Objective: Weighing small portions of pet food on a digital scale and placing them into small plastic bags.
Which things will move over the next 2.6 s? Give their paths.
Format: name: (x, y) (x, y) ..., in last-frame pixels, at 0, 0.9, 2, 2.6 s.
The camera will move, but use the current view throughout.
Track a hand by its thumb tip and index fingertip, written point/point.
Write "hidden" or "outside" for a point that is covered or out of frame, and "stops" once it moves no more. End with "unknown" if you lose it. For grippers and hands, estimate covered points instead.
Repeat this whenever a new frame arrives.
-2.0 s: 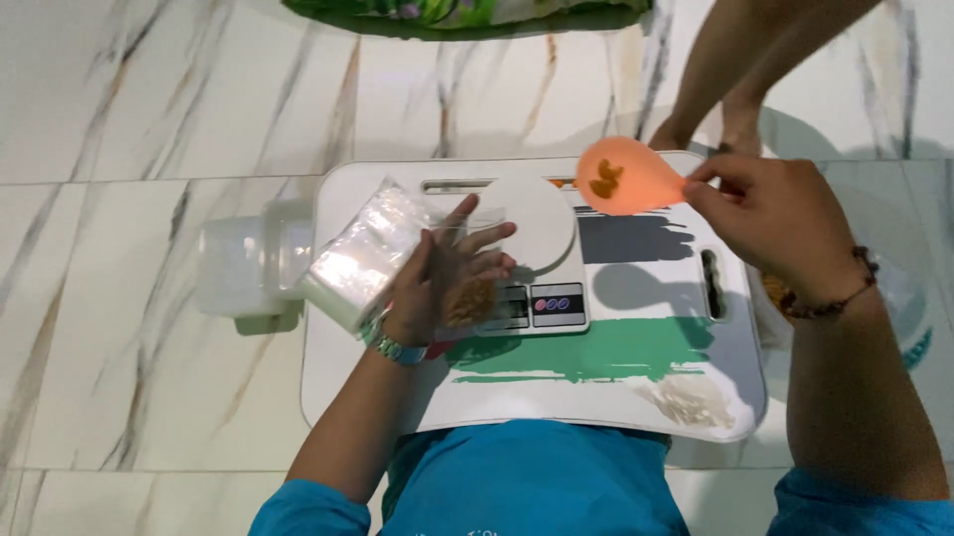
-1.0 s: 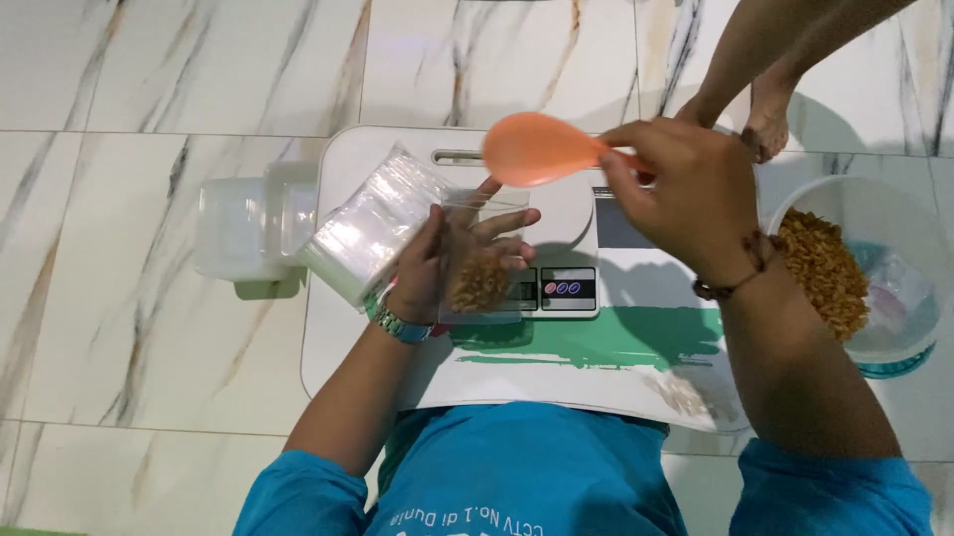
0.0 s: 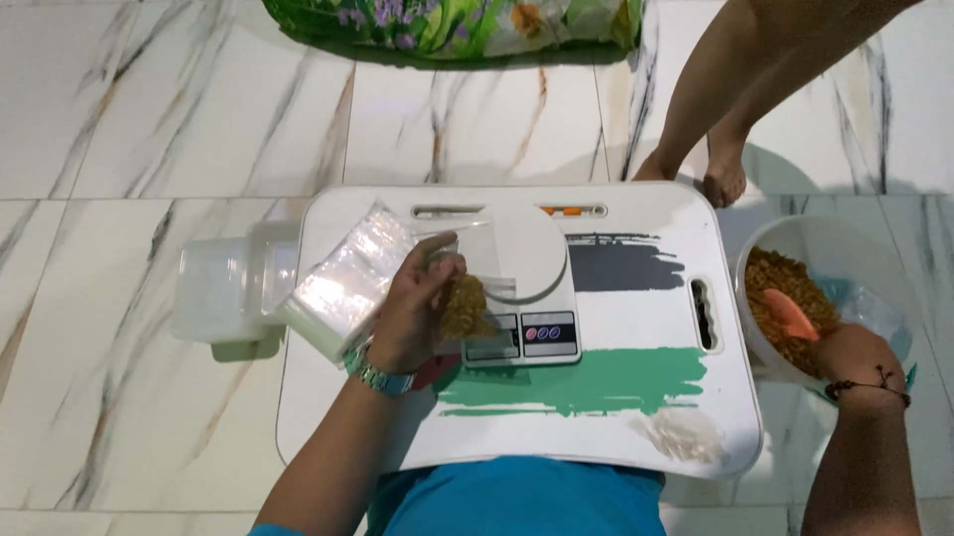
orange plastic spoon: (793, 317) (779, 333) stops
small clear plastic bag: (471, 286) (478, 280) (492, 258) (506, 262)
left hand: (451, 267)/(456, 235) (502, 301)/(489, 257) (486, 299)/(484, 289) (474, 285)/(461, 248)
right hand: (828, 347)/(837, 355) (501, 324)/(504, 295) (506, 277)/(505, 270) (560, 260)/(564, 247)

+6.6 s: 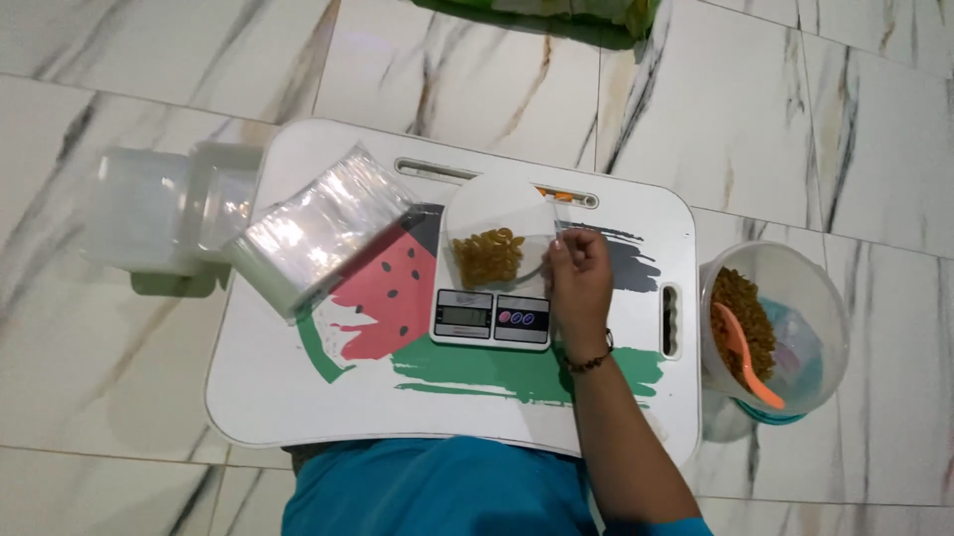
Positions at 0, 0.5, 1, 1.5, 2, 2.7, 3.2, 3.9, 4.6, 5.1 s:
small clear plastic bag: (499, 243) (529, 254) (533, 241) (508, 284) (513, 273) (526, 259) outside hidden hidden hidden
right hand: (558, 242)/(561, 235) (593, 251)/(594, 244) (594, 243)/(594, 234) (545, 287)/(551, 265) (526, 283)/(541, 260) (529, 297)/(543, 263) (938, 494)/outside (707, 517)/(728, 534) outside (903, 483)/(947, 501)

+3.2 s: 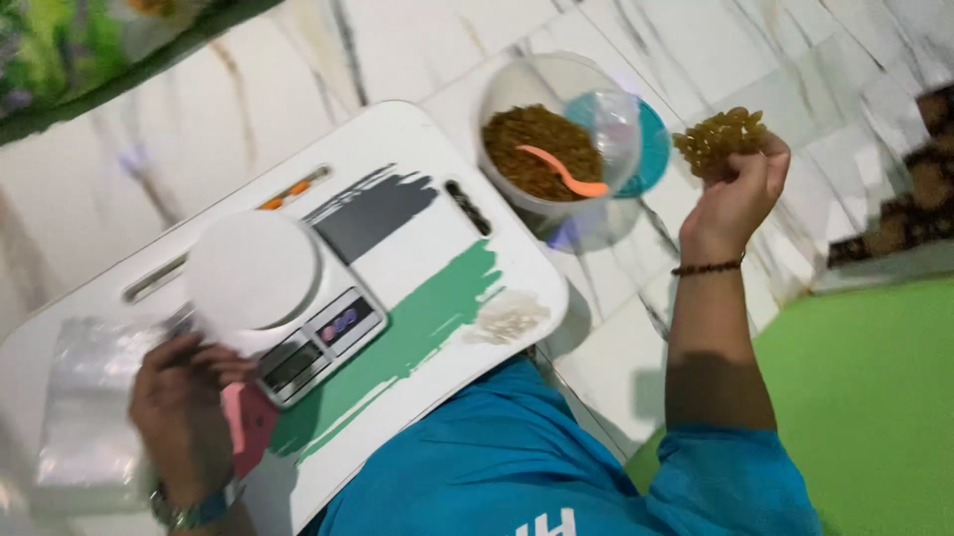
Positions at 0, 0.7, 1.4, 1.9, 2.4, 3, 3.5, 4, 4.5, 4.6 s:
stack of clear plastic bags: (97, 405) (97, 405) (97, 405) (97, 405) (133, 399) (195, 361) stops
left hand: (187, 373)/(194, 337) (134, 325)/(146, 320) unknown
right hand: (731, 167)/(749, 135) (664, 306)/(687, 302) (685, 335)/(694, 328) (715, 177)/(745, 163) (283, 288)/(279, 274) (278, 307)/(257, 304) (276, 322)/(287, 341) (283, 319)/(295, 327) (288, 318)/(303, 319) (288, 304)/(300, 310)

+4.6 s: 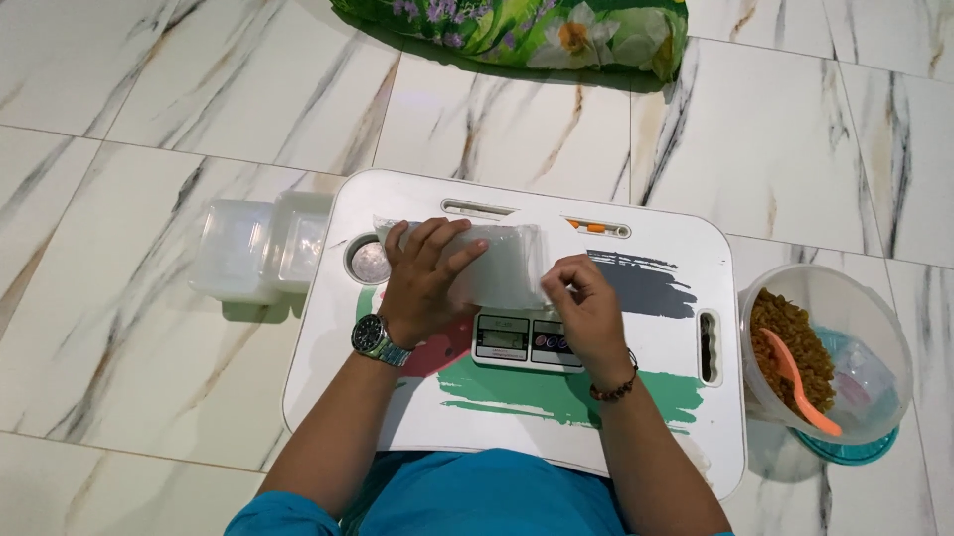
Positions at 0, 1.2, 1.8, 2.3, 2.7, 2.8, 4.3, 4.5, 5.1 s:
stack of clear plastic bags: (470, 265) (386, 251) stops
small clear plastic bag: hidden (520, 254) (524, 254) (485, 282) (483, 281) (484, 281) (502, 291) (500, 292) (503, 308)
left hand: (481, 291)/(492, 242) (464, 262)/(458, 229) (451, 253)/(436, 230) (501, 307)/(485, 285) (492, 295)/(490, 294) (491, 294)/(492, 296) (509, 304)/(497, 304) (519, 328)/(504, 254) (506, 336)/(514, 266)
right hand: (547, 277)/(545, 287) (587, 264)/(585, 253) (577, 268)/(569, 247) (505, 309)/(496, 280) (500, 312)/(497, 279) (498, 313)/(498, 279) (513, 300)/(497, 301) (526, 298)/(508, 310) (509, 321)/(499, 304)

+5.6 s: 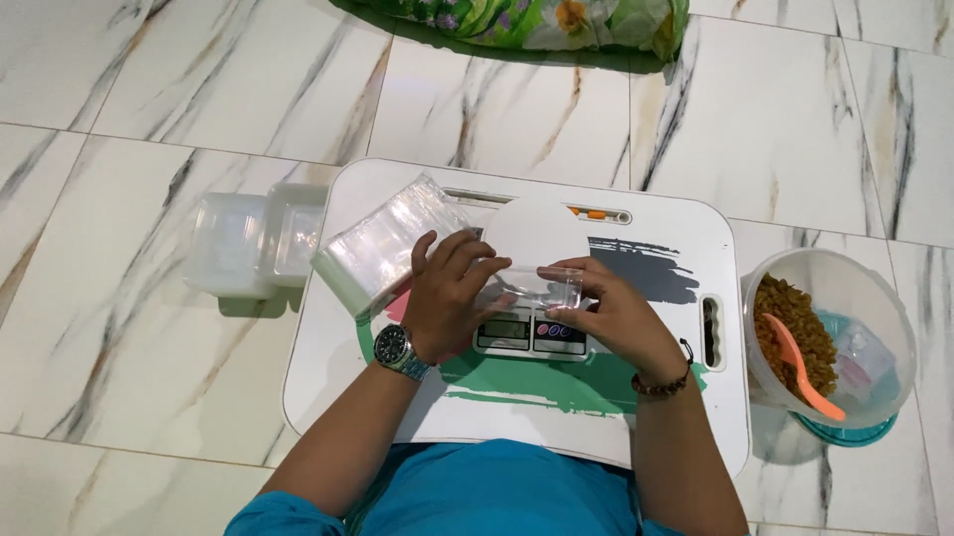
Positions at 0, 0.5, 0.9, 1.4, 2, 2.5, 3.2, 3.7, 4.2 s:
orange plastic spoon: (797, 366) (797, 366) (797, 366) (797, 366) (782, 344) (775, 334) (763, 318) (793, 307) (653, 248)
small clear plastic bag: (529, 289) (526, 278) (525, 278) (519, 304) (435, 287) (439, 294) (443, 295) (443, 291) (434, 311)
left hand: (509, 298)/(510, 255) (498, 296)/(497, 236) (509, 311)/(478, 241) (524, 334)/(527, 257) (394, 249)/(438, 219) (388, 234)/(451, 214) (399, 241)/(461, 214) (406, 238)/(461, 210) (410, 259)/(472, 232)
right hand: (546, 314)/(543, 274) (543, 306)/(541, 266) (543, 305)/(540, 267) (521, 324)/(520, 285) (764, 283)/(771, 269) (778, 351)/(786, 366) (779, 348)/(772, 347) (809, 340)/(798, 340) (690, 269)/(677, 269)

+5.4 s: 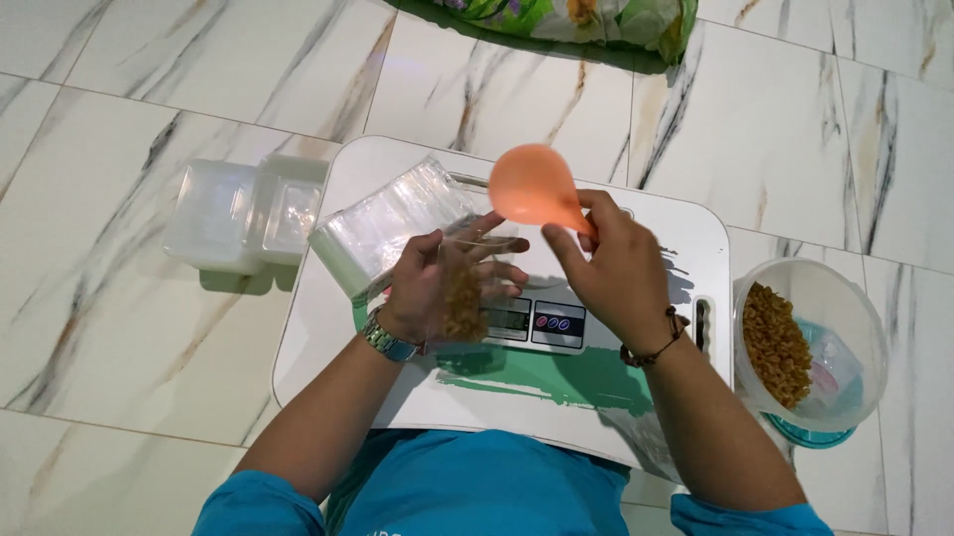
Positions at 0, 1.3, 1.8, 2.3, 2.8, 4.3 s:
orange plastic spoon: (543, 194) (584, 231) (571, 239) (599, 212) (631, 204) (611, 213)
small clear plastic bag: (459, 293) (520, 261) (513, 255) (549, 238) stops
left hand: (434, 229)/(503, 214) (523, 281)/(519, 259) (517, 282)/(509, 268) (481, 260)/(475, 252) (474, 252)/(464, 255) (472, 255)/(484, 221)
right hand: (553, 229)/(568, 203) (543, 265)/(551, 249) (530, 275)/(542, 254) (569, 246)/(582, 233) (605, 228)/(597, 234) (557, 238)/(580, 232)

